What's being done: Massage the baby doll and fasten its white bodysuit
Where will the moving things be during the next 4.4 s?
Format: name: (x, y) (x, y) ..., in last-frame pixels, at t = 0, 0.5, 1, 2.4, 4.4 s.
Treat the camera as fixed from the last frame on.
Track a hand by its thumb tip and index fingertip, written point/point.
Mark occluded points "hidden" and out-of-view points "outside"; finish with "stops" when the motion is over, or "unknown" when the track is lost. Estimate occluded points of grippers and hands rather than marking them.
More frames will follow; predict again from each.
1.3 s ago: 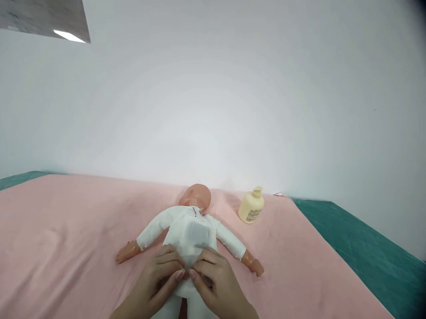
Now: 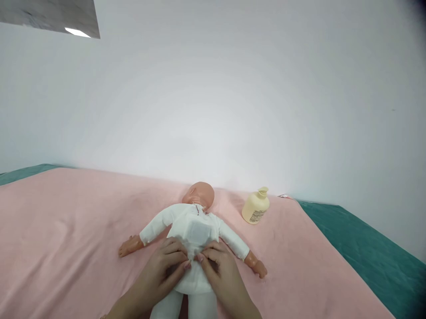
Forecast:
left hand: (189, 260)/(187, 274) (189, 260)/(197, 259) (186, 235)/(193, 233) (184, 226)/(194, 224) unknown
right hand: (198, 254)/(196, 270) (200, 251)/(193, 262) (211, 233)/(204, 228) (203, 224)/(196, 220) unknown

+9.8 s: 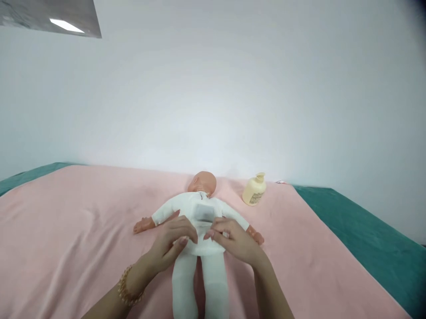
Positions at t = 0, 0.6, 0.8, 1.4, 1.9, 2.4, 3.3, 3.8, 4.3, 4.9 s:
left hand: (190, 234)/(201, 244) (202, 238)/(198, 251) (201, 237)/(199, 250) (198, 227)/(196, 243) (194, 221)/(194, 233) (201, 198)/(204, 201) (199, 206)/(203, 207) (198, 206)/(204, 201) (199, 207)/(204, 201) (207, 252)/(208, 250)
right hand: (208, 227)/(206, 241) (205, 237)/(207, 252) (205, 234)/(206, 251) (207, 228)/(206, 242) (208, 222)/(206, 233) (210, 194)/(205, 199) (206, 201)/(201, 207) (205, 202)/(202, 197) (205, 203)/(202, 198) (212, 249)/(198, 256)

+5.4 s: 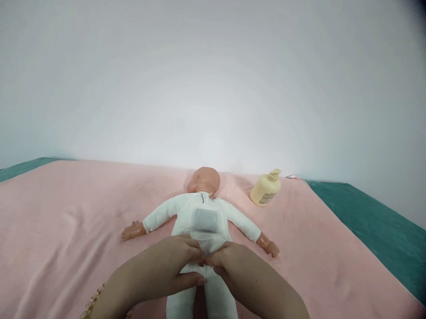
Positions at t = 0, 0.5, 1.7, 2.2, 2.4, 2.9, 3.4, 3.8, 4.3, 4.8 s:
left hand: (202, 283)/(208, 271) (200, 263)/(206, 262) (197, 236)/(206, 233) (195, 212)/(203, 215) (191, 205)/(198, 208) (197, 216)/(203, 209) (197, 215)/(201, 204) (197, 215)/(201, 204) (196, 214)/(200, 201) (196, 214)/(200, 201)

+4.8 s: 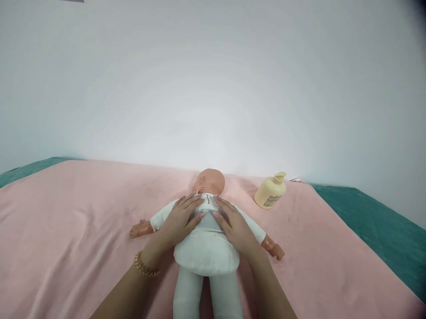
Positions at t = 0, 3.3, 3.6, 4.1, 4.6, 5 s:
left hand: (202, 215)/(205, 202) (206, 242)/(213, 239) (206, 224)/(210, 214) (206, 226)/(208, 212) (206, 229)/(207, 211) (206, 226)/(208, 208)
right hand: (214, 212)/(213, 199) (219, 229)/(208, 233) (215, 219)/(209, 214) (216, 219)/(210, 211) (209, 219)/(206, 208) (208, 218)/(208, 205)

